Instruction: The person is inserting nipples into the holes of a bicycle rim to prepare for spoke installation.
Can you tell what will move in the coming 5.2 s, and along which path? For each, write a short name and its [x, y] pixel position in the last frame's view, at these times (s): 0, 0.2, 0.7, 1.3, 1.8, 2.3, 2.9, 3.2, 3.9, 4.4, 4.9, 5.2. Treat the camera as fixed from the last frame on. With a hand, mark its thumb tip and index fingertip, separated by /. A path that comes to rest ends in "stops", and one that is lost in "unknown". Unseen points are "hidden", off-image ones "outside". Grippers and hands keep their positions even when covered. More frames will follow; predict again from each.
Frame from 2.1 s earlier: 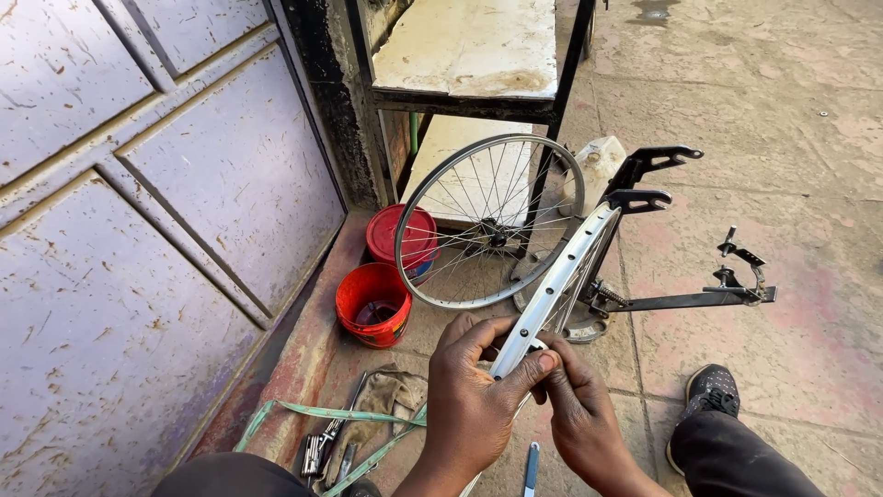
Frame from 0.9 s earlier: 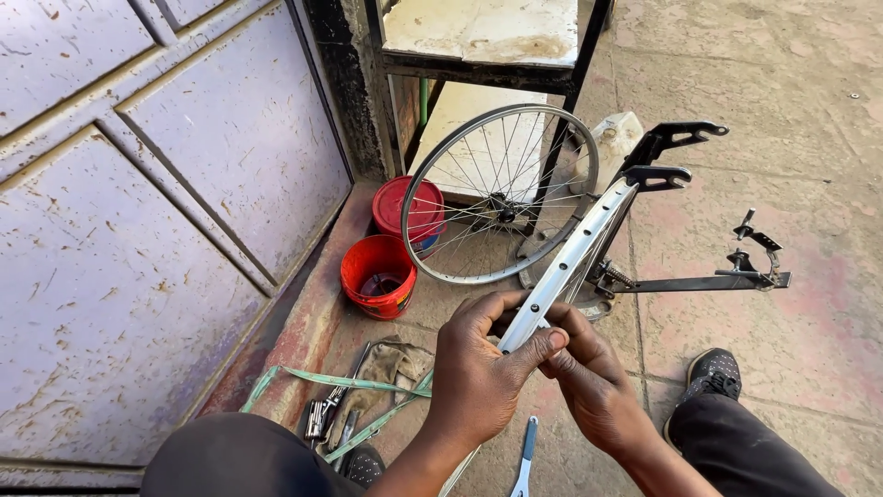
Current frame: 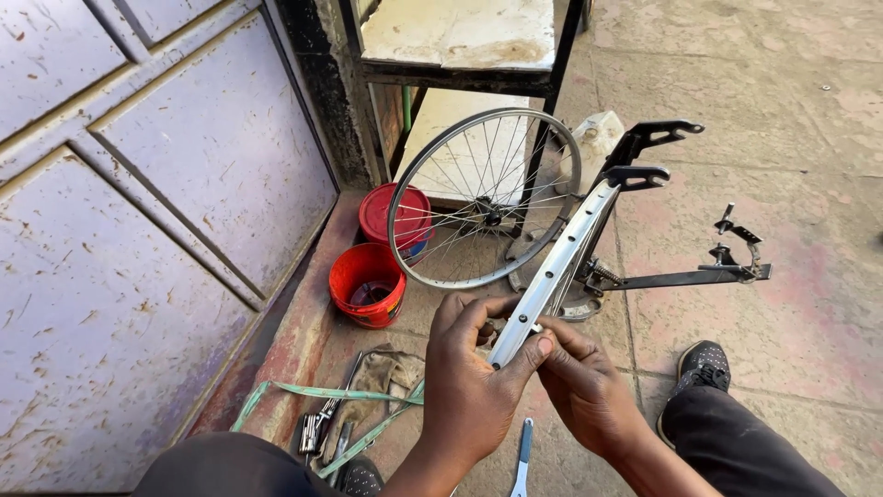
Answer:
left hand: [544, 341]/[518, 312] [545, 339]/[526, 313] [541, 334]/[525, 317] [544, 331]/[529, 310] [535, 330]/[525, 321] [538, 330]/[521, 315] [546, 333]/[536, 311] [546, 335]/[539, 317] [543, 332]/[523, 311] [526, 324]/[508, 300] [513, 334]/[528, 326] [508, 333]/[525, 321]
right hand: [542, 347]/[519, 324] [545, 339]/[528, 330] [530, 351]/[529, 312] [539, 322]/[513, 325] [537, 326]/[513, 326] [557, 326]/[536, 335] [557, 344]/[542, 312] [554, 326]/[540, 322] [538, 344]/[522, 326] [528, 344]/[512, 360] [544, 333]/[517, 326] [542, 333]/[518, 332]

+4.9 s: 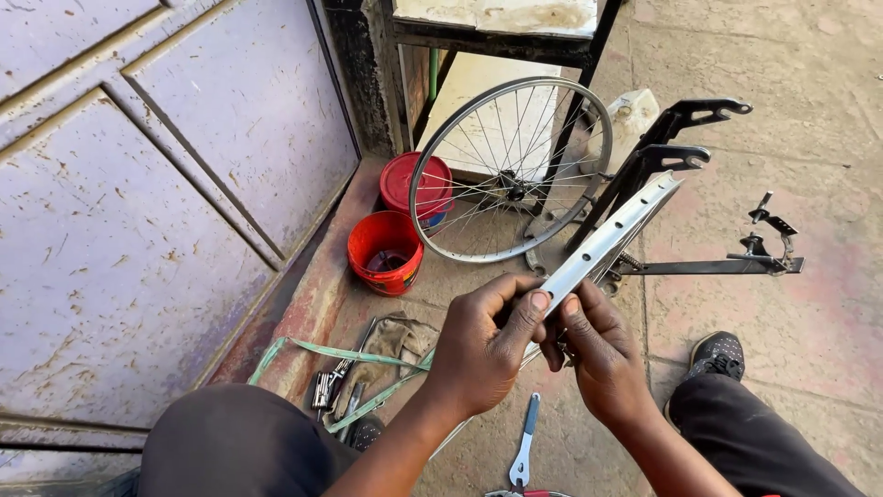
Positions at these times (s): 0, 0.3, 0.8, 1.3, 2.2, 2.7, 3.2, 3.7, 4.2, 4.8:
silver bicycle wheel with wide holed rim: [563, 282] [558, 277] [549, 293] [530, 353] [578, 329] [585, 326] [606, 329] [588, 295] [587, 315] [584, 318]
round metal spoke wrench: hidden hidden hidden hidden [420, 400] [532, 261] [626, 276] [634, 282] [640, 289] [636, 304]
left hand: [540, 300]/[555, 294] [535, 299]/[552, 289] [537, 299]/[553, 278] [448, 339]/[447, 343] [413, 412]/[413, 408] [526, 271]/[537, 273] [617, 304]/[616, 281] [590, 316]/[581, 231] [560, 320]/[571, 290] [552, 322]/[558, 277]
right hand: [569, 304]/[541, 295] [567, 303]/[542, 301] [561, 289]/[543, 311] [558, 306]/[535, 323] [621, 320]/[574, 303] [618, 304]/[575, 297] [627, 297]/[608, 292] [649, 285]/[645, 286] [657, 283]/[631, 261] [625, 334]/[628, 267]

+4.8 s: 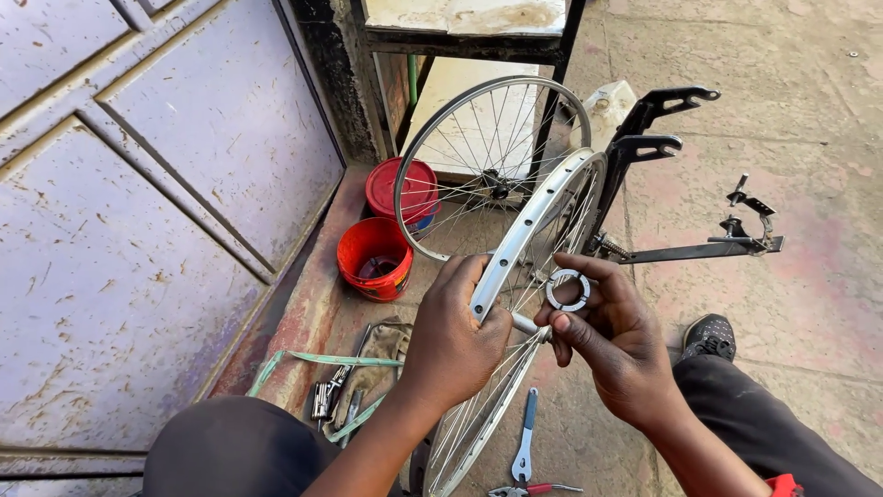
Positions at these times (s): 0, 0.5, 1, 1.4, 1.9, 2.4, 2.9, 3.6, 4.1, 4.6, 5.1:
silver bicycle wheel with wide holed rim: [521, 306] [522, 303] [522, 308] [518, 300] [514, 298] [506, 293] [498, 293] [507, 279] [506, 285] stops
round metal spoke wrench: [567, 290] [577, 303] [573, 307] [562, 316] [541, 327] [508, 273] [502, 275] [515, 278] stops
left hand: [493, 312]/[497, 270] [497, 308]/[497, 278] [502, 303]/[502, 288] [534, 325]/[521, 276] [532, 325]/[512, 280] [538, 303]/[501, 258] [487, 314]/[492, 252] [502, 305]/[496, 253] [509, 299]/[502, 255] [502, 299]/[495, 252] [518, 301]/[505, 251]
right hand: [558, 319]/[560, 256] [557, 333]/[574, 271] [554, 337]/[562, 277] [532, 344]/[556, 297] [523, 352]/[525, 307] [510, 294]/[513, 253] [491, 299]/[501, 266] [518, 286]/[495, 263] [528, 278]/[502, 279] [522, 288]/[511, 263] [522, 299]/[511, 264]

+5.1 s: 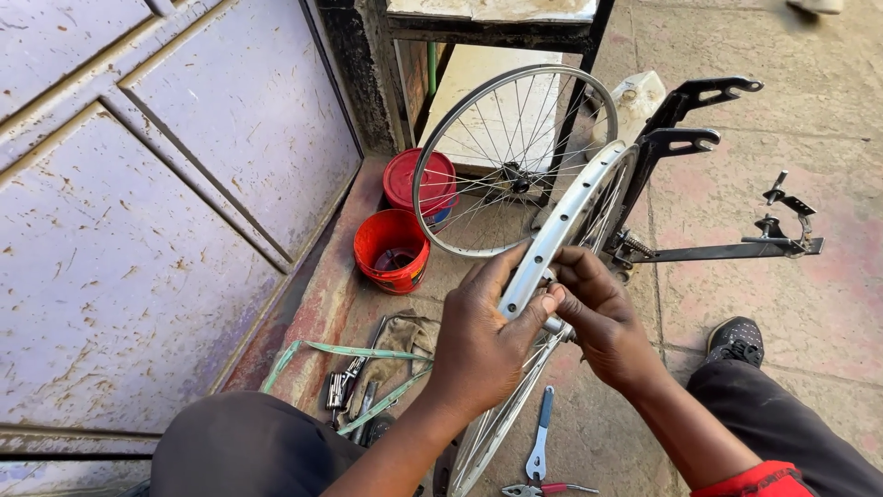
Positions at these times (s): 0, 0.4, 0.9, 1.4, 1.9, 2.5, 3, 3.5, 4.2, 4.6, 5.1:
silver bicycle wheel with wide holed rim: [534, 283] [546, 285] [539, 281] [533, 295] [527, 287] [529, 288] [536, 286] [540, 284] [551, 291] [545, 292] [544, 289]
round metal spoke wrench: [548, 277] [564, 283] [557, 274] [558, 283] [550, 270] [549, 282] [559, 278] [559, 280] [566, 283] [569, 285] [562, 287]
left hand: [550, 298]/[537, 246] [557, 312]/[547, 251] [552, 308]/[546, 244] [551, 312]/[543, 250] [544, 305]/[531, 246] [547, 305]/[532, 245] [553, 306]/[536, 252] [555, 307]/[544, 254] [564, 321]/[544, 253] [558, 314]/[548, 265] [562, 311]/[549, 264]
right hand: [551, 295]/[539, 259] [559, 276]/[561, 260] [561, 293]/[546, 277] [572, 277]/[554, 290] [549, 287]/[528, 274] [546, 307]/[539, 265] [576, 273]/[544, 278] [573, 286]/[550, 273] [577, 271]/[569, 265] [583, 287]/[552, 277] [574, 307]/[547, 265]

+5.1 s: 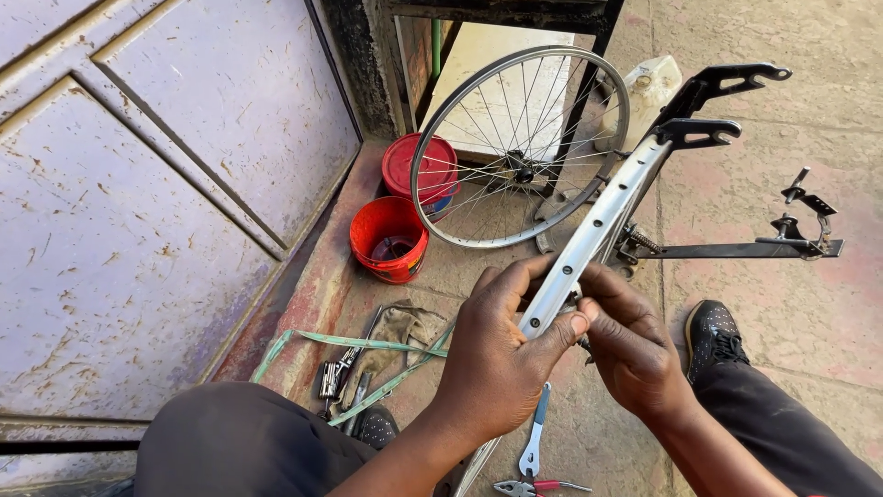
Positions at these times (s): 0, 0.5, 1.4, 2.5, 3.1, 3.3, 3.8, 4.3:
right hand: [586, 312]/[557, 265] [581, 291]/[577, 271] [587, 288]/[588, 268] [576, 318]/[578, 273] [605, 286]/[580, 315] [564, 335]/[560, 272] [588, 295]/[567, 273] [570, 322]/[574, 263]

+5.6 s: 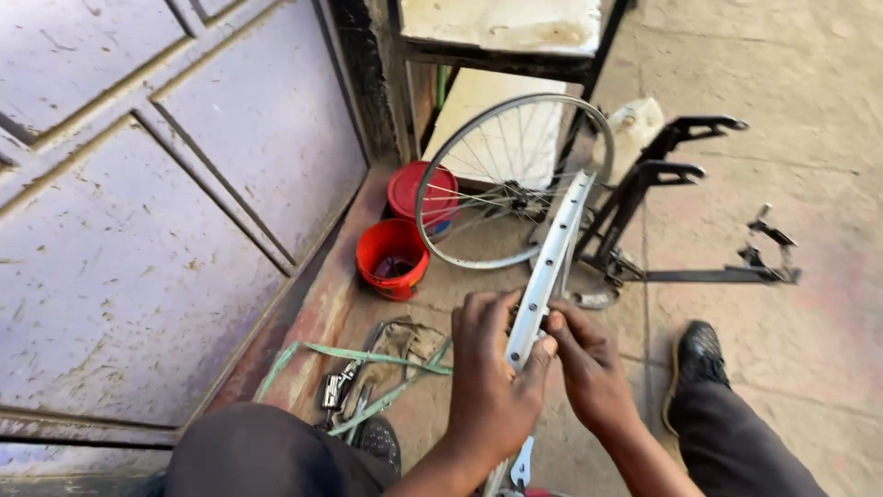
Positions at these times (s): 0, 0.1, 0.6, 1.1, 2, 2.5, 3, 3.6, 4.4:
silver bicycle wheel with wide holed rim: [535, 311] [530, 308] [524, 317] [523, 319] [534, 325] [545, 331] [548, 330] [559, 311] [544, 304]
left hand: [546, 346]/[531, 296] [540, 343]/[526, 294] [545, 348]/[525, 297] [540, 349]/[524, 295] [554, 359]/[538, 304] [565, 370]/[544, 307] [564, 369]/[554, 319] [580, 339]/[557, 290] [555, 323]/[534, 279]
right hand: [552, 326]/[533, 310] [547, 315]/[528, 305] [541, 326]/[524, 313] [533, 348]/[518, 308] [541, 358]/[539, 301] [559, 318]/[546, 317] [560, 327]/[537, 321] [557, 338]/[551, 294] [559, 320]/[532, 304]

